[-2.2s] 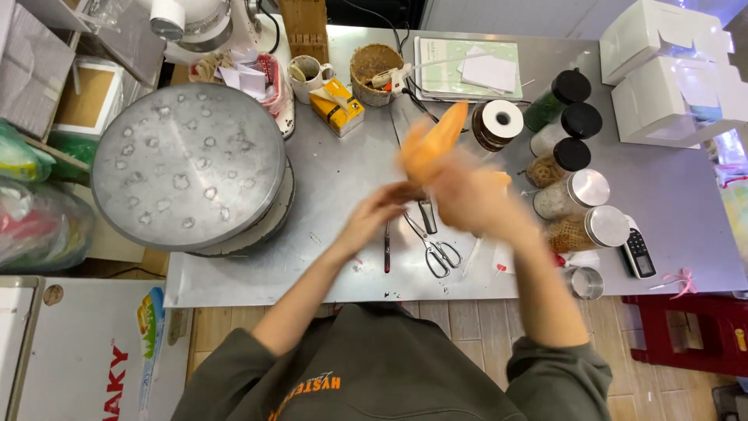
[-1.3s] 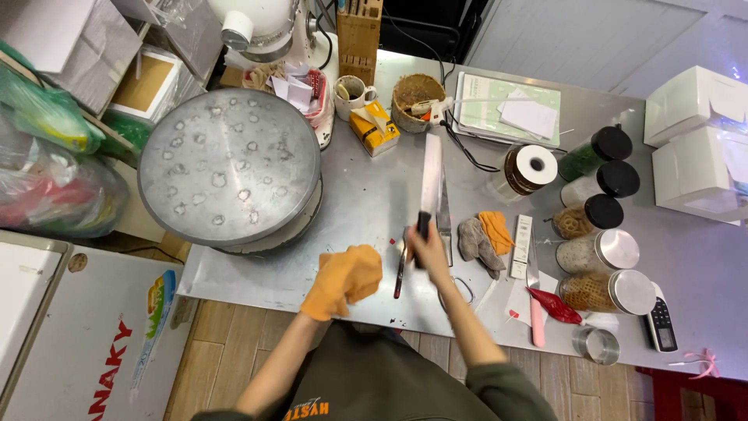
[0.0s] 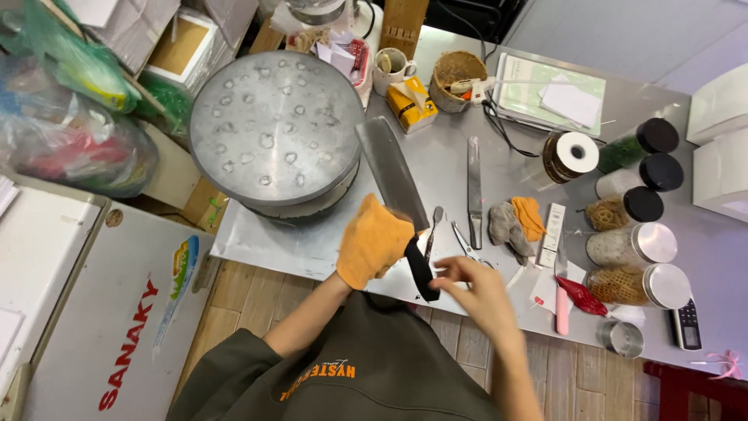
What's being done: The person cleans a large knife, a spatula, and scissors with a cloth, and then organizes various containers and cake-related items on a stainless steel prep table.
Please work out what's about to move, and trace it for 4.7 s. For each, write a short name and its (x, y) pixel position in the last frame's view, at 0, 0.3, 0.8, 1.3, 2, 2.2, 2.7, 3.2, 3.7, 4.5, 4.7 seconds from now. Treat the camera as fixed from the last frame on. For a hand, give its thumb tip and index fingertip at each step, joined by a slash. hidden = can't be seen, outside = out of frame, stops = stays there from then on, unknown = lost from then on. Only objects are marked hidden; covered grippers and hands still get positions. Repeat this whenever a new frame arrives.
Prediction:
large orange cleaning cloth: (374, 242) (378, 231) (383, 133) (440, 210) (369, 121) (416, 188) (266, 105) (271, 131) (279, 132) (336, 163) (406, 198)
black-handled cleaver knife: (397, 191) (407, 177) (429, 214) (477, 168) (491, 180) (465, 137) (443, 146) outside hidden hidden hidden
long round-tipped spatula with dark handle: (475, 191) (475, 191) (475, 191) (475, 191) (475, 191) (475, 191) (475, 191) (475, 191) (475, 191) (460, 133) (473, 91)
left hand: (406, 245)/(405, 242) (407, 240)/(401, 229) (417, 129)/(411, 122) (452, 196)/(449, 189) (433, 179)/(433, 172) (425, 178)/(426, 171) (311, 136)/(311, 129) (283, 137)/(278, 129) (284, 151)/(286, 144) (362, 172)/(361, 168) (415, 216)/(424, 202)
right hand: (437, 279)/(450, 274) (409, 246)/(407, 249) (432, 277)/(433, 285) (463, 244)/(459, 239) (479, 250)/(473, 258) (451, 217)/(448, 220) (451, 199)/(460, 194) outside (470, 44)/(480, 37) (465, 211)/(449, 212) (452, 213)/(429, 216)

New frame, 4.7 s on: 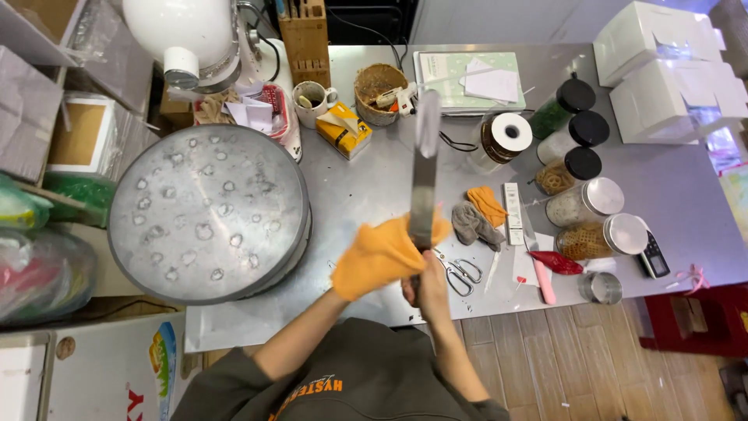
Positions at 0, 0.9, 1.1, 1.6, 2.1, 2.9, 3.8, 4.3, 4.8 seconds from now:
large orange cleaning cloth: (380, 255) (418, 202) (408, 213) (415, 215) (399, 193) (412, 211) (394, 200) (469, 277) (390, 188)
long round-tipped spatula with dark handle: (423, 187) (517, 221) (466, 235) (466, 242) (467, 249) (452, 253) (445, 250) (470, 217) (449, 247)
left hand: (395, 270)/(398, 253) (429, 198)/(428, 176) (423, 204)/(420, 183) (442, 199)/(435, 182) (419, 179)/(415, 166) (441, 194)/(434, 194) (414, 176)/(415, 178) (496, 282)/(506, 270) (416, 174)/(413, 174)
right hand: (429, 254)/(408, 263) (519, 289)/(515, 270) (485, 293)/(489, 272) (471, 296)/(476, 279) (477, 305)/(482, 283) (465, 306)/(465, 291) (467, 305)/(468, 286) (476, 280)/(480, 271) (461, 307)/(470, 294)

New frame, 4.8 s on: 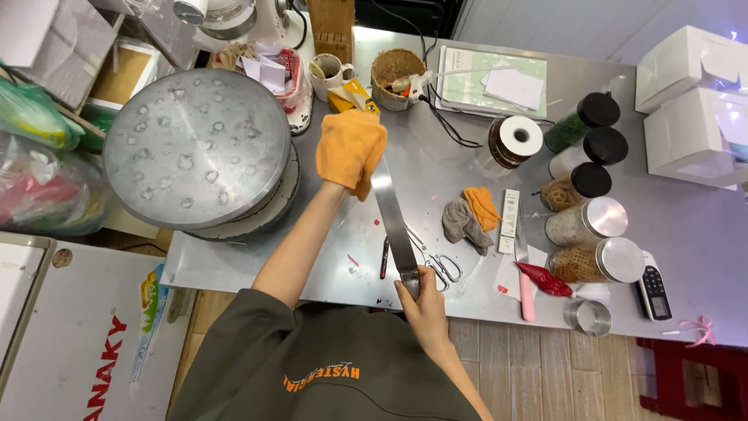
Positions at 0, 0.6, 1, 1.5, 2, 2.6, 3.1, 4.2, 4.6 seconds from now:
large orange cleaning cloth: (351, 150) (367, 161) (413, 243) (360, 138) (361, 212) (362, 203) (209, 150) (236, 186) (212, 182)
long round-tipped spatula with dark handle: (392, 216) (397, 222) (436, 192) (406, 224) (437, 199) (390, 221) (373, 140) outside hidden
left hand: (378, 141)/(376, 140) (394, 160)/(395, 155) (437, 236)/(430, 231) (392, 141)/(383, 131) (397, 227)/(396, 211) (387, 192)/(380, 169) (234, 168)/(219, 143) (233, 210)/(226, 194) (217, 202)/(207, 186)
right hand: (398, 282)/(412, 273) (395, 282)/(407, 275) (412, 264)/(425, 257) (412, 294)/(422, 286) (446, 258)/(415, 264) (416, 274)/(393, 275) (382, 197)/(387, 160) outside (350, 116)/(347, 115)

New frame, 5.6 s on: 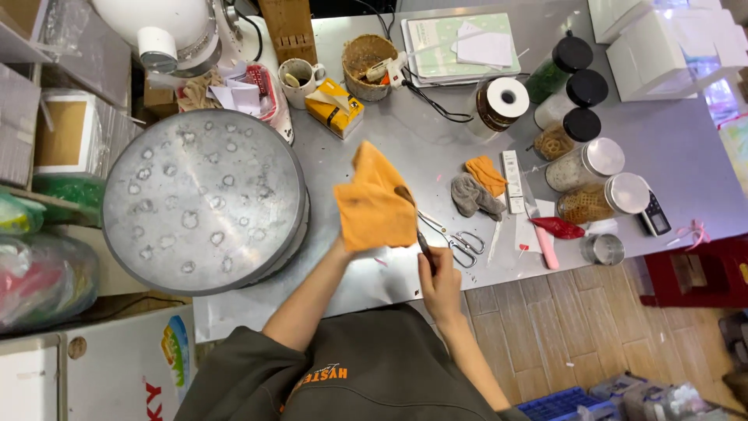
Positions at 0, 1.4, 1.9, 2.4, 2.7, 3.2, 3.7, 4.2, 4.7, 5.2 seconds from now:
large orange cleaning cloth: (374, 205) (360, 194) (431, 224) (333, 200) (352, 214) (429, 226) (441, 218) (420, 226) (402, 234) (455, 215)
small palette knife with dark red handle: (418, 230) (468, 238) (470, 216) (469, 226) (454, 202) (470, 208) (655, 161) (646, 163) (633, 166) (633, 166)
long pink-handled spatula: (538, 222) (538, 222) (538, 222) (538, 222) (538, 222) (538, 222) (538, 222) (538, 222) (543, 204) (456, 158)
left hand: (394, 208)/(395, 189) (376, 208)/(374, 188) (437, 216)/(441, 199) (337, 202)/(331, 181) (355, 217)/(347, 196) (439, 226)/(438, 207) (460, 217)/(458, 203) (434, 225)/(430, 212) (418, 230)/(415, 222) (454, 210)/(459, 201)
right hand: (421, 255)/(429, 253) (484, 260)/(488, 253) (476, 248)/(477, 250) (480, 243)/(486, 240) (456, 217)/(462, 214) (477, 233)/(462, 244) (638, 192)/(639, 191) (625, 194)/(636, 187) (551, 242)/(552, 242) (476, 236)/(464, 231)

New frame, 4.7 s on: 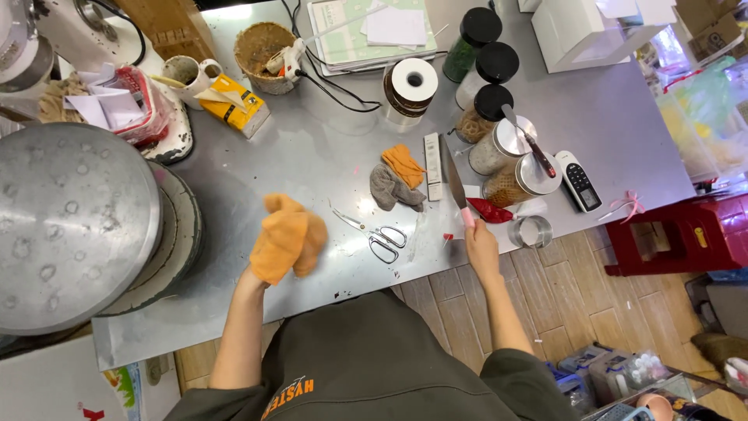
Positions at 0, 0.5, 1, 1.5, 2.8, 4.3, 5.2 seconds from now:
large orange cleaning cloth: (286, 239) (334, 214) (140, 128) (311, 225) (296, 217) (299, 229) (303, 237)
long pink-handled spatula: (457, 187) (318, 154) (275, 246) (268, 167) (287, 174) (280, 170) (289, 181)
left hand: (303, 232)/(302, 223) (330, 209)/(337, 199) (147, 130)/(149, 115) (305, 214)/(307, 198) (304, 191)/(305, 183) (332, 223)/(323, 213) (335, 250)/(315, 242)
right hand: (466, 226)/(469, 227) (347, 236)/(338, 231) (338, 294)/(337, 287) (325, 247)/(320, 218) (324, 246)/(329, 240) (329, 252)/(341, 231) (327, 266)/(339, 243)

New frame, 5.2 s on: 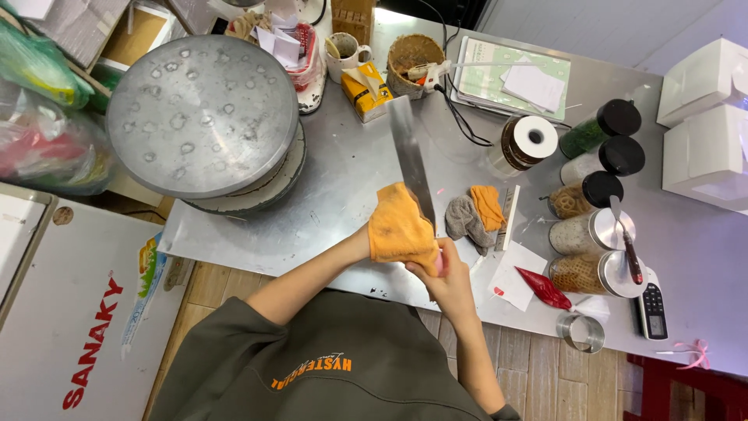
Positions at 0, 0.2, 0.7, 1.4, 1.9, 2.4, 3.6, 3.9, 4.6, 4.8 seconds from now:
large orange cleaning cloth: (403, 228) (394, 213) (374, 159) (375, 161) (382, 164) (389, 178) (377, 146) (416, 215) (390, 164) (356, 108)
long pink-handled spatula: (416, 175) (447, 183) (398, 217) (402, 216) (401, 220) (400, 226) (429, 184) (435, 176) (413, 214) (398, 202)
left hand: (423, 255)/(411, 238) (419, 234)/(416, 217) (377, 147)/(380, 129) (379, 143)/(377, 126) (370, 140)/(380, 130) (388, 155)/(396, 147) (379, 145)/(386, 128) (424, 204)/(432, 195) (394, 154)/(391, 133) (348, 102)/(354, 89)
right hand: (407, 265)/(425, 251) (432, 260)/(436, 257) (399, 269)/(403, 267) (403, 269)/(406, 269) (401, 270)/(403, 274) (398, 272)/(401, 278) (417, 263)/(422, 255) (422, 255)/(420, 250) (412, 277)/(421, 275) (410, 284)/(416, 284)

